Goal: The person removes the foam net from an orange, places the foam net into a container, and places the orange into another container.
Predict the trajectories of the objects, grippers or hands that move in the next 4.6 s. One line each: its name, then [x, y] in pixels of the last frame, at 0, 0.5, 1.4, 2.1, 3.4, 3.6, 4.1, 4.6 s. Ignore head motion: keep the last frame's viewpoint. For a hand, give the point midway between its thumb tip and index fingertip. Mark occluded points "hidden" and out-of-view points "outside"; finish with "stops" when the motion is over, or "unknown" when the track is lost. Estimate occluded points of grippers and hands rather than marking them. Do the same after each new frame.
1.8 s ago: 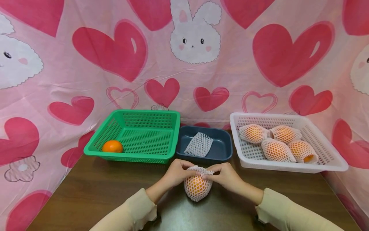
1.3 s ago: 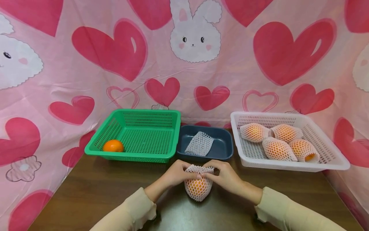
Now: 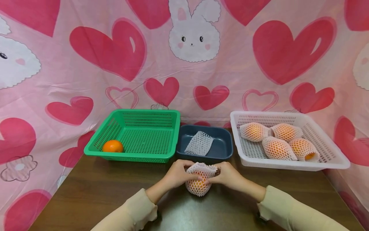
orange: [198, 183] [195, 182] [191, 181] stops
white foam net: [199, 178] [198, 177] [196, 173] [196, 167] [197, 137] [196, 136] [193, 139] [197, 140]
right hand: [206, 182] [203, 177] [201, 174] [200, 166] [201, 137] [201, 136] [197, 137] [206, 134]

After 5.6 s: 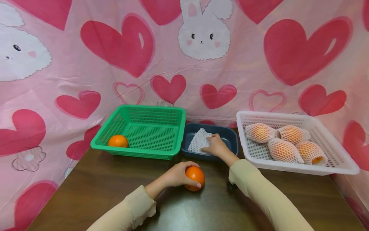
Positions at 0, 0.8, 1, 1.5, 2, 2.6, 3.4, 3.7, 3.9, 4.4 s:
orange: [194, 178] [191, 176] [188, 175] [174, 167] [159, 148] [144, 134] [140, 139] [141, 141] stops
left hand: [200, 177] [197, 174] [194, 172] [179, 163] [164, 143] [146, 129] [143, 135] [143, 138] [142, 140] [141, 141]
right hand: [204, 144] [204, 138] [201, 138] [189, 142] [182, 144] [178, 144] stops

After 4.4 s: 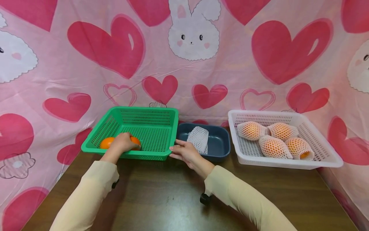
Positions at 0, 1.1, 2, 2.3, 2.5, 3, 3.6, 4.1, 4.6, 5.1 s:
left hand: [134, 143] [133, 142] [145, 129] [158, 131] [167, 131] [195, 135] [219, 140] [232, 142] [238, 142] [238, 144]
right hand: [171, 144] [173, 145] [192, 138] [210, 134] [222, 131] [247, 132] [267, 133] [275, 137] [274, 142] [273, 146]

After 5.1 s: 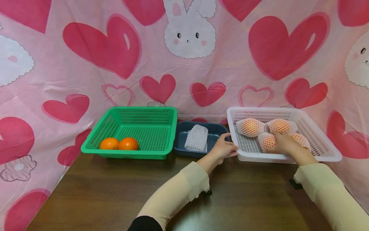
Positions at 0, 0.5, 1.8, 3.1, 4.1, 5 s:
orange: [270, 143] [270, 143] [266, 135] [231, 140] [207, 161] [202, 170]
white foam net: [270, 142] [270, 142] [265, 135] [229, 139] [205, 161] [202, 169]
left hand: [237, 141] [236, 141] [234, 142] [211, 150] [198, 161] [197, 165]
right hand: [271, 142] [273, 142] [265, 136] [228, 139] [204, 161] [202, 167]

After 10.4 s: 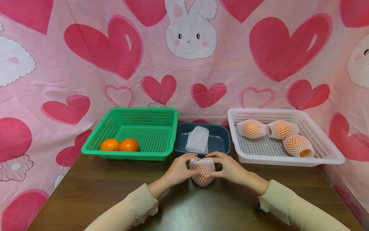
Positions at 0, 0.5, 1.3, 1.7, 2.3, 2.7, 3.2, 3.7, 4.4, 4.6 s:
orange: [202, 175] [203, 176] [201, 177] [200, 177] [198, 176] [195, 176] [191, 176] [187, 178] stops
white foam net: [202, 172] [203, 174] [201, 174] [201, 174] [199, 173] [197, 169] [194, 169] [194, 167] [195, 140] [194, 136]
left hand: [202, 167] [199, 168] [199, 164] [200, 173] [196, 170] [196, 167] [195, 170] [195, 172] [195, 176] [195, 176]
right hand: [206, 171] [208, 170] [202, 173] [204, 176] [201, 170] [202, 176] [200, 177] [198, 171] [200, 141] [199, 134]

